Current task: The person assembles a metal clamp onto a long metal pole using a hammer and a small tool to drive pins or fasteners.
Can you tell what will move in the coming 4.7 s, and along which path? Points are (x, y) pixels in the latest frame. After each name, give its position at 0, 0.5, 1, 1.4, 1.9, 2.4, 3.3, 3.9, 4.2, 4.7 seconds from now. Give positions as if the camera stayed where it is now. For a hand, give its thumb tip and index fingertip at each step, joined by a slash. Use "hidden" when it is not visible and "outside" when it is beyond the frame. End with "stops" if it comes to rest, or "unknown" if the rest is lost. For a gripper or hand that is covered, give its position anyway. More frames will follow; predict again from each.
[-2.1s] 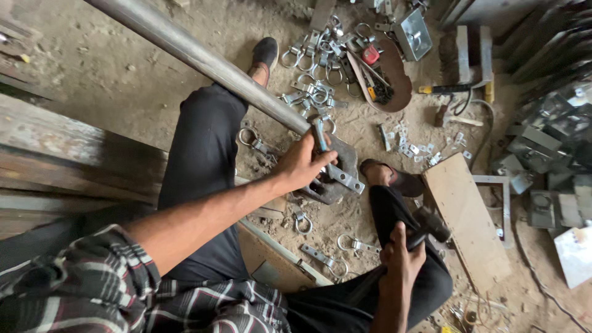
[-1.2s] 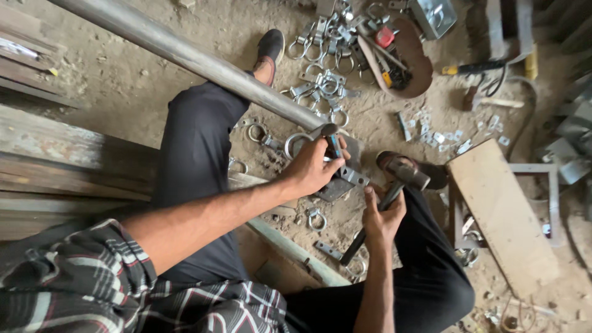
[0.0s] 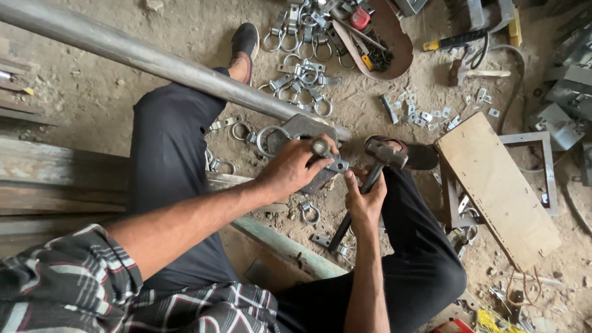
small sledge hammer: (374, 176) (385, 188) (495, 214) (367, 218) (388, 295) (383, 291) (386, 295) (346, 174) (585, 289) (390, 255)
steel punch with blue mark: (320, 149) (338, 150) (348, 151) (348, 145) (309, 124) (306, 134) (323, 144) (333, 148) (336, 146) (327, 136)
metal ring clamp with strap: (298, 151) (296, 150) (294, 148) (287, 147) (298, 145) (295, 143) (294, 146) (289, 145) (283, 143) (286, 139)
left hand: (332, 162)/(332, 153) (339, 165)/(343, 142) (340, 159)/(346, 142) (334, 153)/(337, 149) (321, 136)/(322, 135) (320, 146)/(321, 141) (329, 160)/(327, 147) (336, 161)/(344, 132) (329, 158)/(338, 128) (324, 150)/(324, 145)
right hand: (348, 172)/(359, 172) (379, 195)/(373, 193) (407, 205)/(406, 190) (371, 235)/(365, 231) (389, 303)/(370, 294) (385, 297)/(365, 290) (390, 301)/(374, 284) (338, 185)/(337, 194) (507, 291)/(444, 258) (392, 259)/(371, 263)

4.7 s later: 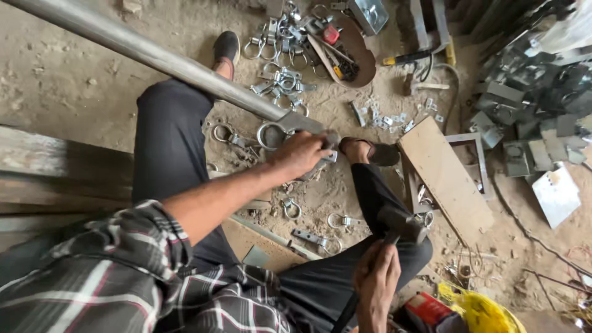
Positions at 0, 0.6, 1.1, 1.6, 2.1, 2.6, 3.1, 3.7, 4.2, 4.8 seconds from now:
small sledge hammer: (390, 240) (386, 256) (377, 243) (358, 166) (350, 168) (378, 252) (381, 265) (390, 268) stops
steel punch with blue mark: (329, 141) (314, 137) (330, 162) (335, 145) (328, 146) (312, 139) (310, 139) (298, 128) (271, 125) (313, 142)
metal ring clamp with strap: (291, 142) (297, 135) (298, 140) (294, 138) (288, 141) (273, 142) (275, 141) (302, 141) (302, 141) (298, 143)
left hand: (327, 152)/(325, 148) (324, 147)/(325, 142) (328, 158)/(332, 153) (334, 157)/(337, 139) (327, 156)/(332, 139) (316, 152)/(313, 142) (313, 151)/(311, 142) (310, 141)/(303, 133) (283, 135)/(277, 132) (325, 153)/(325, 149)
right hand: (393, 244)/(374, 249) (387, 260)/(370, 263) (374, 244)/(359, 252) (352, 175)/(354, 184) (346, 176)/(347, 184) (379, 256)/(366, 263) (383, 261)/(366, 270) (393, 266)/(375, 268) stops

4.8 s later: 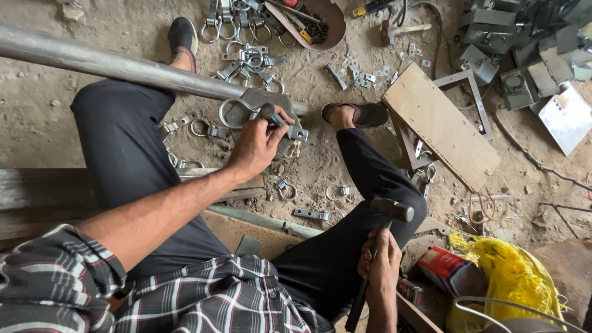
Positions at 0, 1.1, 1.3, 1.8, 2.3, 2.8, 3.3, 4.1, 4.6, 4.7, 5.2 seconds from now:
small sledge hammer: (382, 233) (355, 177) (333, 139) (437, 164) (370, 211) (376, 206) (391, 239) (390, 235) (390, 236) (388, 235) (358, 164)
steel punch with blue mark: (273, 117) (302, 119) (304, 118) (308, 120) (296, 118) (268, 107) (269, 115) (271, 116) (282, 111) (285, 111) (298, 117)
left hand: (288, 126)/(288, 122) (301, 136)/(306, 105) (301, 133)/(305, 101) (300, 129)/(308, 105) (290, 130)/(291, 103) (281, 120)/(281, 115) (283, 128)/(281, 122) (286, 128)/(285, 122) (291, 125)/(288, 121) (292, 126)/(290, 115) (298, 131)/(301, 99)
right hand: (386, 230)/(369, 237) (349, 186)/(347, 198) (323, 149)/(327, 160) (357, 148)/(358, 142) (360, 212)/(353, 222) (370, 206)/(359, 214) (386, 240)/(374, 247) (384, 238)/(371, 244) (384, 238)/(371, 244) (381, 237)/(370, 243) (346, 171)/(346, 164)

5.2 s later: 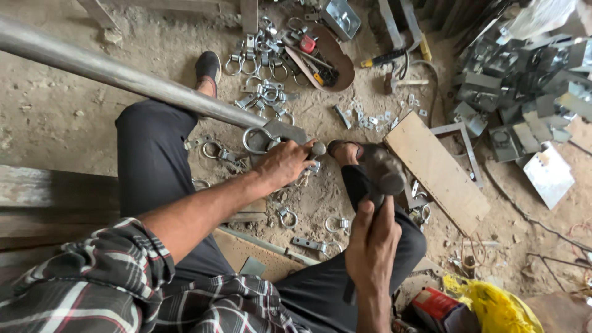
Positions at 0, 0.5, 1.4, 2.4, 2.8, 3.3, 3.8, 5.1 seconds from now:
small sledge hammer: (377, 197) (442, 165) (394, 271) (393, 308) (388, 308) (378, 315) (387, 315) outside
steel punch with blue mark: (315, 151) (319, 147) (261, 180) (271, 245) (270, 210) outside outside hidden
small square metal plate: (253, 267) (253, 267) (253, 267) (265, 267) (272, 231) outside hidden hidden
left hand: (313, 163)/(320, 135) (313, 157)/(320, 138) (268, 187)/(266, 184) (265, 274)/(258, 248) (272, 236)/(261, 215) outside outside outside
right hand: (368, 202)/(365, 197) (410, 187)/(394, 187) (404, 268)/(383, 274) (404, 299)/(385, 306) (399, 300)/(380, 306) (385, 297)/(369, 308) (393, 295)/(377, 306) outside

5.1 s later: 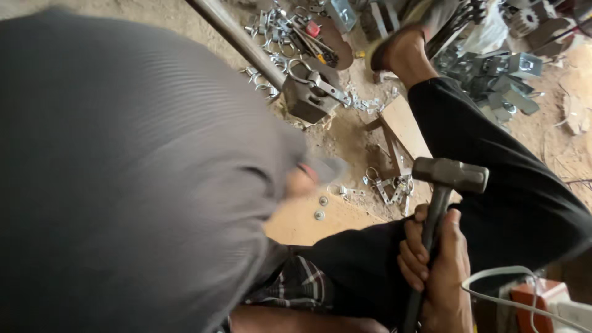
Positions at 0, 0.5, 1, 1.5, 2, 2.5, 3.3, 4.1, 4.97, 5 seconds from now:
small sledge hammer: (437, 211) (452, 183) (399, 114) (364, 111) (363, 108) (359, 108) (367, 107) (481, 64) (368, 112) (368, 111)
steel punch with blue mark: hidden hidden (346, 105) (323, 64) (325, 76) (335, 82) (347, 88) (351, 94) (330, 78) (330, 77)
metal ring clamp with strap: (315, 80) (315, 80) (315, 80) (322, 83) (319, 74) (317, 70) (325, 80) (313, 80) (323, 90) (323, 89)
left hand: (381, 308)/(383, 303) (361, 266)/(361, 263) (344, 122)/(345, 115) (330, 68)/(328, 76) (334, 88)/(331, 79) (340, 93)/(339, 81) (346, 100)/(351, 83) (344, 106)/(351, 88) (339, 89)/(336, 84) (338, 89)/(335, 84)
right hand: (455, 207)/(416, 216) (472, 185)/(439, 196) (379, 111)/(388, 112) (346, 109)/(354, 114) (344, 109)/(353, 113) (343, 107)/(350, 113) (363, 102)/(356, 115) (447, 82)/(421, 90) (350, 117)/(357, 117) (348, 117)/(357, 117)

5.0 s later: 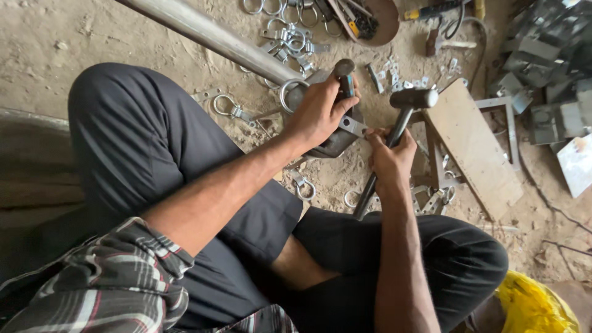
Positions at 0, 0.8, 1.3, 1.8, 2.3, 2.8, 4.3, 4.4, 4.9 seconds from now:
small sledge hammer: (400, 127) (393, 123) (393, 123) (400, 119) (413, 134) (403, 132) (398, 131) (397, 131) (452, 123)
steel punch with blue mark: (346, 79) (365, 102) (369, 98) (375, 101) (368, 106) (350, 123) (359, 99) (362, 100) (372, 105)
metal ring clamp with strap: (328, 113) (317, 104) (317, 106) (318, 106) (322, 106) (306, 120) (323, 105) (322, 106) (318, 106)
left hand: (357, 100)/(353, 89) (365, 117)/(368, 102) (368, 118)/(364, 106) (367, 120)/(368, 102) (368, 122)/(370, 103) (364, 124)/(364, 110) (365, 115)/(367, 102) stops
right hand: (369, 132)/(382, 133) (366, 123)/(378, 132) (367, 124)/(377, 134) (388, 119)/(379, 135) (409, 147)/(398, 159) (405, 147)/(394, 155) (370, 127)/(384, 138) (370, 127)/(382, 137) (447, 135)/(418, 152)

